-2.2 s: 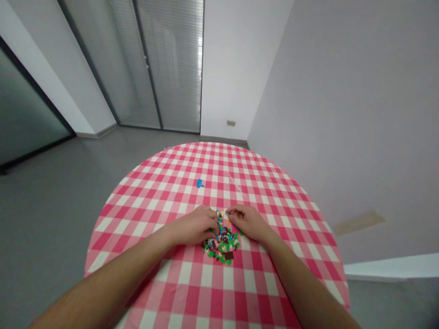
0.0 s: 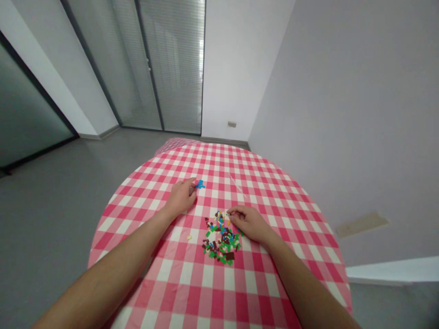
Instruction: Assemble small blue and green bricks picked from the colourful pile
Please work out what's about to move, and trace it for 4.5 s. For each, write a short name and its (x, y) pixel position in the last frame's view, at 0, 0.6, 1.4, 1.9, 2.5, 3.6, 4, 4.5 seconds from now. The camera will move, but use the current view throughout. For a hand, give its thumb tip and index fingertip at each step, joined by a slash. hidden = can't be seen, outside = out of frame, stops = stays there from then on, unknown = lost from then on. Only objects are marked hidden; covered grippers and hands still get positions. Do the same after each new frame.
left hand: (194, 191)/(197, 179) (206, 206)/(209, 209) (215, 238)/(215, 244) (213, 240)/(210, 248) (214, 246)/(213, 245) (200, 197)/(201, 202) (193, 190)/(195, 191) (191, 191)/(195, 190)
right hand: (231, 217)/(227, 215) (231, 217)/(227, 215) (233, 228)/(231, 231) (233, 220)/(227, 218) (233, 219)/(228, 214) stops

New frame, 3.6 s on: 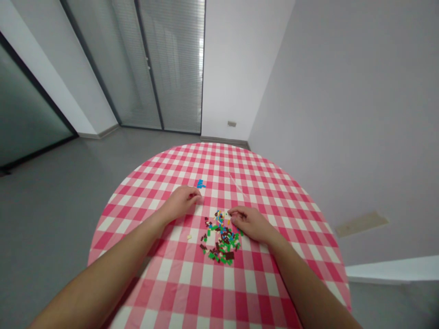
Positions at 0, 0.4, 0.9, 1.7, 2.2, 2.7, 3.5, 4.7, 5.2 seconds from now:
left hand: (200, 197)/(201, 202) (193, 189)/(195, 190) (191, 190)/(195, 189) (194, 188)/(194, 191) (191, 192)/(196, 190) (191, 193)/(198, 190) (191, 192)/(197, 188) (208, 215)/(215, 217) (217, 211)/(222, 211)
right hand: (233, 219)/(227, 214) (233, 219)/(228, 214) (233, 219)/(227, 214) (233, 219)/(228, 214) (233, 218)/(228, 214) (234, 219)/(228, 214) (234, 218)/(228, 214) (242, 221)/(236, 221) (233, 218)/(227, 214)

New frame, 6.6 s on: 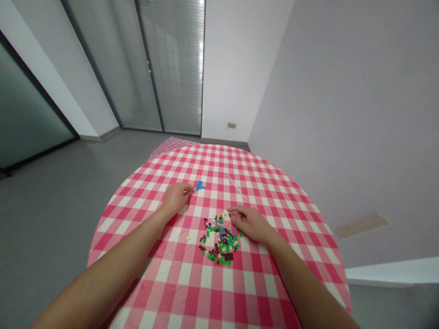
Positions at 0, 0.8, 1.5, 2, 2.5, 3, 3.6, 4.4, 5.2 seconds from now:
left hand: (191, 191)/(195, 191) (191, 192)/(191, 194) (192, 191)/(193, 191) (200, 196)/(201, 199) (203, 200)/(204, 203) (205, 202)/(206, 206) (218, 213)/(219, 213) (208, 201)/(209, 203) (190, 192)/(192, 193)
right hand: (232, 219)/(227, 212) (233, 218)/(228, 212) (234, 218)/(229, 214) (240, 226)/(237, 227) (240, 225)/(234, 226) (238, 227)/(235, 229) (229, 217)/(231, 216) (228, 211)/(233, 212) (239, 206)/(243, 207)

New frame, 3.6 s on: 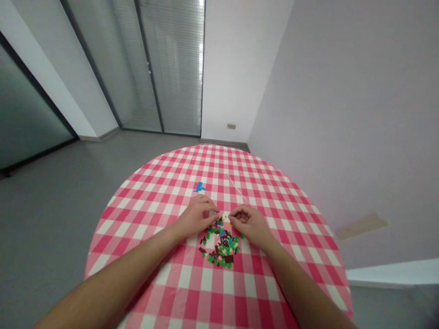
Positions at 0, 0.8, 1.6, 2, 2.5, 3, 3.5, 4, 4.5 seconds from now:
left hand: (218, 215)/(219, 215) (208, 202)/(209, 204) (189, 193)/(191, 194) (189, 194)/(194, 194) (193, 193)/(196, 194) (192, 194)/(197, 196) (197, 198)/(201, 201) (219, 217)/(222, 216) (221, 219)/(223, 220)
right hand: (229, 218)/(231, 217) (228, 212)/(234, 214) (239, 207)/(243, 208) (238, 210)/(238, 209) (241, 228)/(240, 231) (245, 232)/(238, 235) (242, 231)/(235, 235) (233, 218)/(230, 217) (225, 220)/(232, 219)

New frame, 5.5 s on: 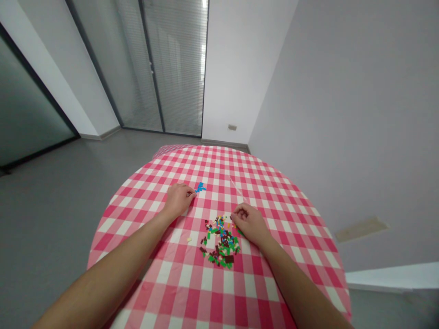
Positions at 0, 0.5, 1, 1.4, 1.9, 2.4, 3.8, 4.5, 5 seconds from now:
small green brick: hidden (240, 232) (238, 227) (251, 204) (242, 200) hidden (221, 186) stops
left hand: (194, 193)/(195, 195) (195, 194)/(196, 196) (196, 192)/(197, 194) (195, 193)/(195, 195) (195, 194)/(195, 195) (195, 194)/(195, 196) (196, 194)/(200, 195) (206, 218)/(209, 222) (208, 218)/(210, 223)
right hand: (233, 215)/(234, 217) (242, 234)/(242, 235) (243, 231)/(241, 234) (252, 204)/(252, 207) (244, 203)/(243, 205) (253, 213)/(253, 216) (225, 199)/(221, 198) (218, 233)/(213, 234) (221, 229)/(221, 228)

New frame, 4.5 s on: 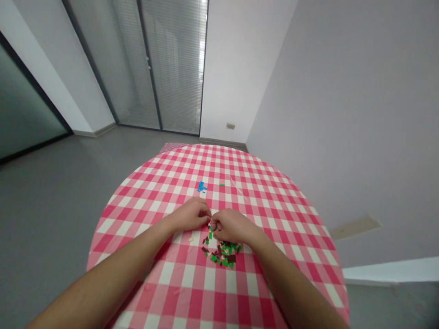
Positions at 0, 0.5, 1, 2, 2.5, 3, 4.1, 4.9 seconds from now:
small green brick: hidden (221, 228) (224, 214) (227, 184) (222, 186) (227, 190) stops
left hand: (208, 218)/(210, 221) (210, 218)/(211, 222) (213, 218)/(210, 222) (214, 219)/(211, 220) (214, 218)/(211, 221) (211, 218)/(211, 222) (211, 243)/(217, 246) (220, 218)/(216, 225)
right hand: (220, 232)/(215, 233) (223, 229)/(222, 228) (229, 216)/(227, 218) (226, 187)/(226, 180) (224, 186)/(220, 186) (231, 204)/(227, 203) (234, 228)/(231, 230) (225, 217)/(223, 214)

